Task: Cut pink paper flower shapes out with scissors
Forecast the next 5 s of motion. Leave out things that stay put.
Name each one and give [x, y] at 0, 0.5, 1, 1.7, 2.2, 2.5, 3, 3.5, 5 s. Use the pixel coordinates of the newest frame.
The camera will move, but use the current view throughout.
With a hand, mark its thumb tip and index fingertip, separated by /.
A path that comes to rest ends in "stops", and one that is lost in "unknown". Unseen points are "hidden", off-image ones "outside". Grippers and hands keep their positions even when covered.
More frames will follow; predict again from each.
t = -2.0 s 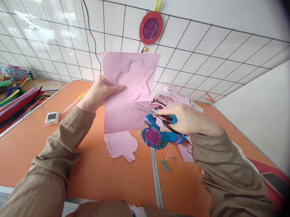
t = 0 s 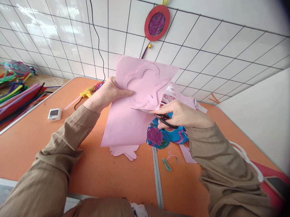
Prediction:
black-handled scissors: [158, 116] [161, 116] [159, 116] [158, 115] [158, 116] [157, 116] [156, 117] [174, 115] [177, 74]
pink paper sheet with flower template: [136, 99] [135, 103] [136, 104] [135, 103] [135, 100] [134, 101] [133, 95] [131, 89] [144, 88]
left hand: [137, 93]/[135, 85] [140, 96]/[137, 89] [138, 97]/[135, 89] [137, 96]/[135, 91] [137, 96]/[134, 89] [135, 98]/[132, 90] unknown

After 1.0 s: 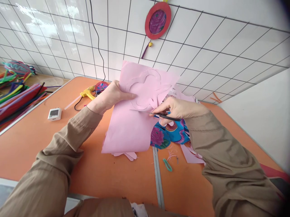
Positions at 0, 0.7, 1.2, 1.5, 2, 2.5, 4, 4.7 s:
black-handled scissors: [160, 116] [159, 115] [159, 116] [157, 116] [157, 117] [175, 115] [178, 74] [171, 77]
pink paper sheet with flower template: [136, 104] [135, 103] [135, 100] [134, 101] [133, 95] [132, 88] [144, 88] [146, 95]

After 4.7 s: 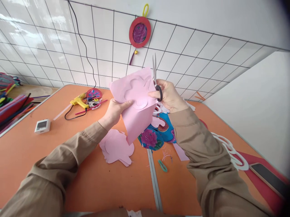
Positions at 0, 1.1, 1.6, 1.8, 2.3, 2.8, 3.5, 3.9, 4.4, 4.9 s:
black-handled scissors: [156, 83] [144, 88] [145, 87] [157, 74] [167, 101] [140, 116] [143, 113] [144, 113] [143, 115] [142, 117]
pink paper sheet with flower template: [135, 99] [130, 111] [130, 109] [129, 106] [111, 76] [115, 77] [121, 83] [121, 83] stops
left hand: [135, 101]/[133, 98] [114, 87]/[113, 84] [113, 85]/[112, 82] [115, 88]/[114, 85] [108, 83]/[106, 82] [114, 84]/[111, 84] [119, 89]/[117, 89] [120, 89]/[118, 89] stops
right hand: [145, 94]/[150, 87] [142, 103]/[141, 95] [141, 101]/[140, 92] [148, 83]/[150, 78] [170, 105]/[155, 102] [140, 119]/[132, 120] [142, 115]/[134, 115] [143, 114]/[135, 116] [139, 116]/[135, 119] [135, 117]/[135, 121]

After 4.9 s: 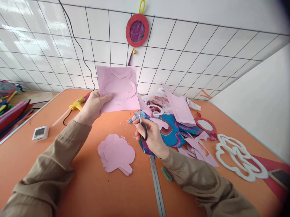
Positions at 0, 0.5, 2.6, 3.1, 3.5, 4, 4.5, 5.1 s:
black-handled scissors: [141, 122] [142, 120] [150, 131] [145, 129] [144, 129] [147, 123] [147, 123] [145, 125]
pink paper sheet with flower template: [118, 89] [117, 91] hidden [113, 91] [112, 92] [117, 95] [123, 99] [124, 99]
right hand: [134, 123]/[134, 126] [141, 120]/[135, 126] [149, 137]/[135, 140] [146, 129]/[132, 138] [146, 128]/[133, 139] [150, 118]/[134, 128] [148, 120]/[133, 122] [143, 119]/[134, 123]

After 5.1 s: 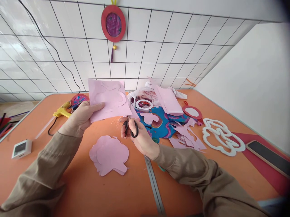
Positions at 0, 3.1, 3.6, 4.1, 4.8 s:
black-handled scissors: [129, 124] [108, 162] stops
pink paper sheet with flower template: [108, 99] hidden [84, 75] [77, 63] [118, 113]
plain pink paper offcut: hidden [96, 135] [91, 126] [110, 117] [169, 99]
right hand: [129, 118]/[122, 122] [107, 122]/[105, 110] [105, 110]/[106, 114] [123, 98]/[128, 100] [176, 88]/[178, 90]

